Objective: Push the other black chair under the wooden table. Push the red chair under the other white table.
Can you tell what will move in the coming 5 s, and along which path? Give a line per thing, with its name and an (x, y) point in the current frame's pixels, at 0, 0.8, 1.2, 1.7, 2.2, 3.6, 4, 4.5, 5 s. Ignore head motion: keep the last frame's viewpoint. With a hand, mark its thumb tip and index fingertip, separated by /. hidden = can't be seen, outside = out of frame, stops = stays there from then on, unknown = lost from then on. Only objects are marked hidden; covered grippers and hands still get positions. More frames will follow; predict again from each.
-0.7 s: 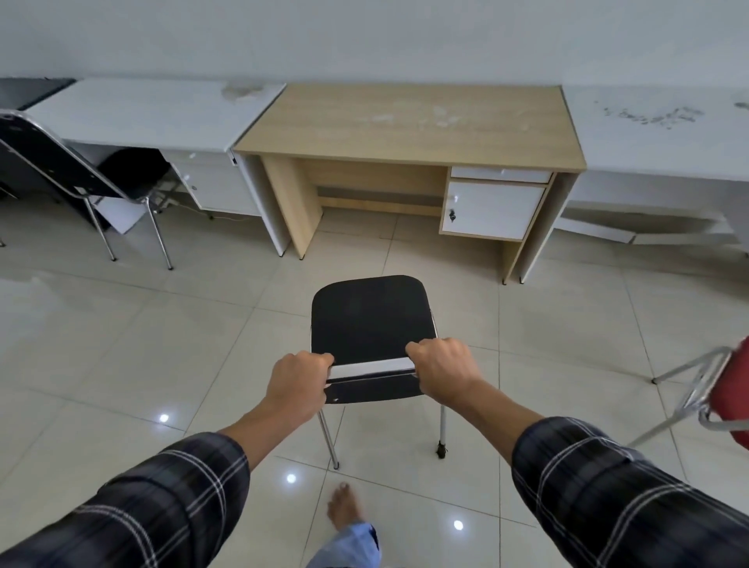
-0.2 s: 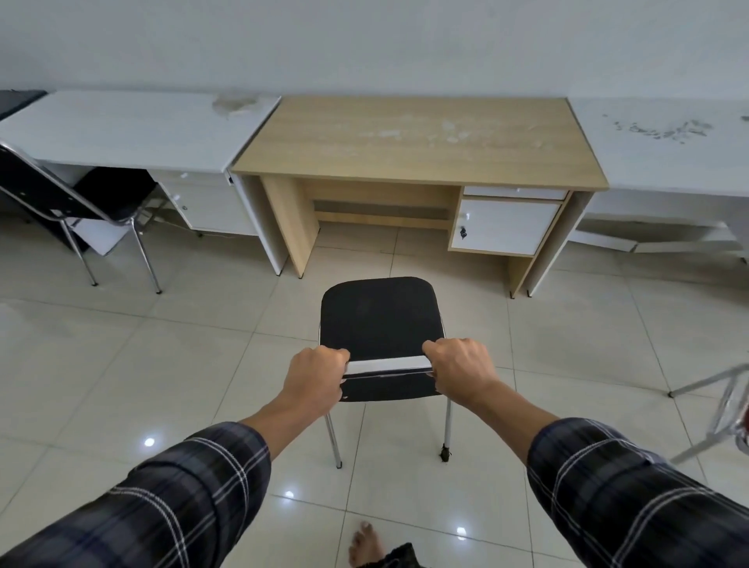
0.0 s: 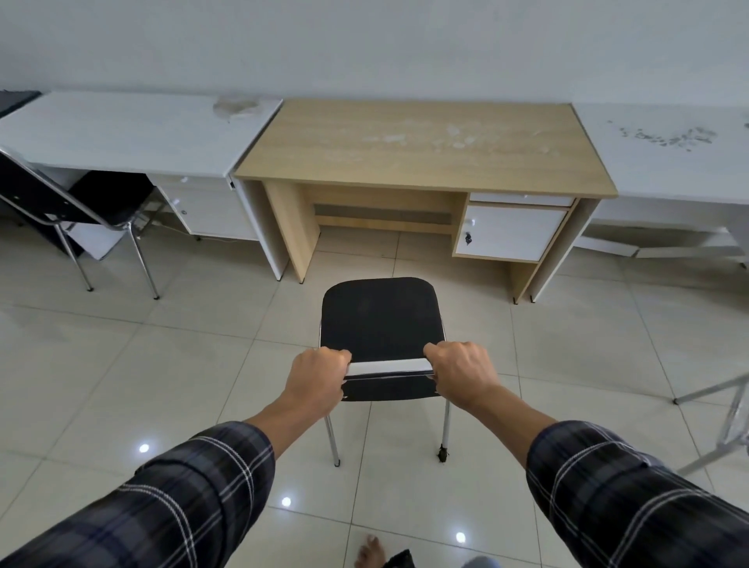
black chair with chrome frame: (384, 341) (363, 259) (361, 230) (344, 197) (326, 188) (333, 191) stops
left hand: (347, 374)/(346, 362) (332, 273)/(328, 269) (326, 248)/(323, 242) (299, 200)/(304, 201) (284, 177)/(289, 178) (330, 194)/(329, 158) (474, 241)/(485, 208) (707, 393)/outside outside
right hand: (445, 367)/(440, 366) (405, 267)/(403, 264) (392, 238)/(390, 237) (369, 200)/(367, 196) (359, 193)/(349, 177) (371, 200)/(377, 164) (489, 269)/(524, 234) (707, 433)/outside outside

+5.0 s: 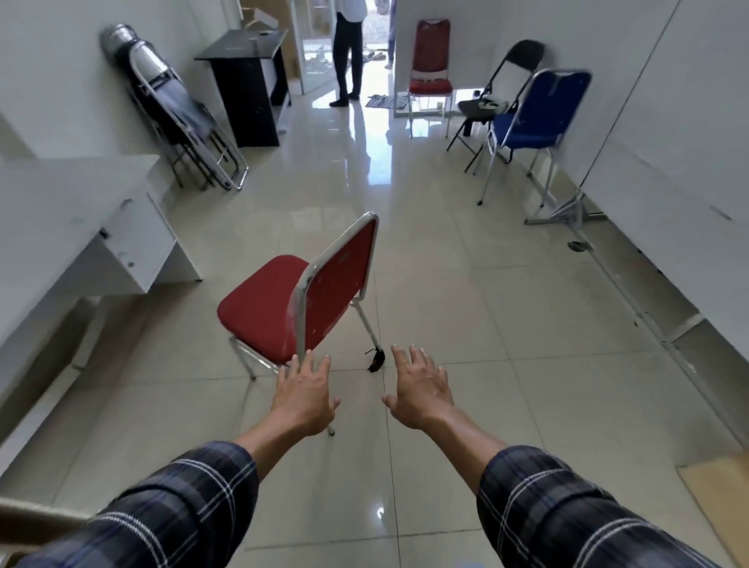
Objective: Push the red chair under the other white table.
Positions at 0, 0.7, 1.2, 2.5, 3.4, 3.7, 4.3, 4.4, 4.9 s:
red chair with chrome frame: (304, 302) (304, 297) (299, 307) (258, 319) (209, 334) (196, 339) (148, 356) (137, 359) (107, 375)
left hand: (339, 391)/(324, 348) (323, 255)/(295, 251) (306, 245)/(316, 263) (287, 239)/(281, 268) (217, 250)/(216, 280) (197, 250)/(199, 281) (112, 275)/(142, 301) (96, 285)/(126, 303) (35, 303)/(69, 315)
right hand: (384, 393)/(397, 342) (373, 236)/(380, 215) (354, 206)/(365, 226) (305, 208)/(319, 213) (240, 217)/(256, 227) (223, 220)/(237, 230) (163, 229)/(181, 232) (151, 231)/(168, 231) (102, 239)/(121, 244)

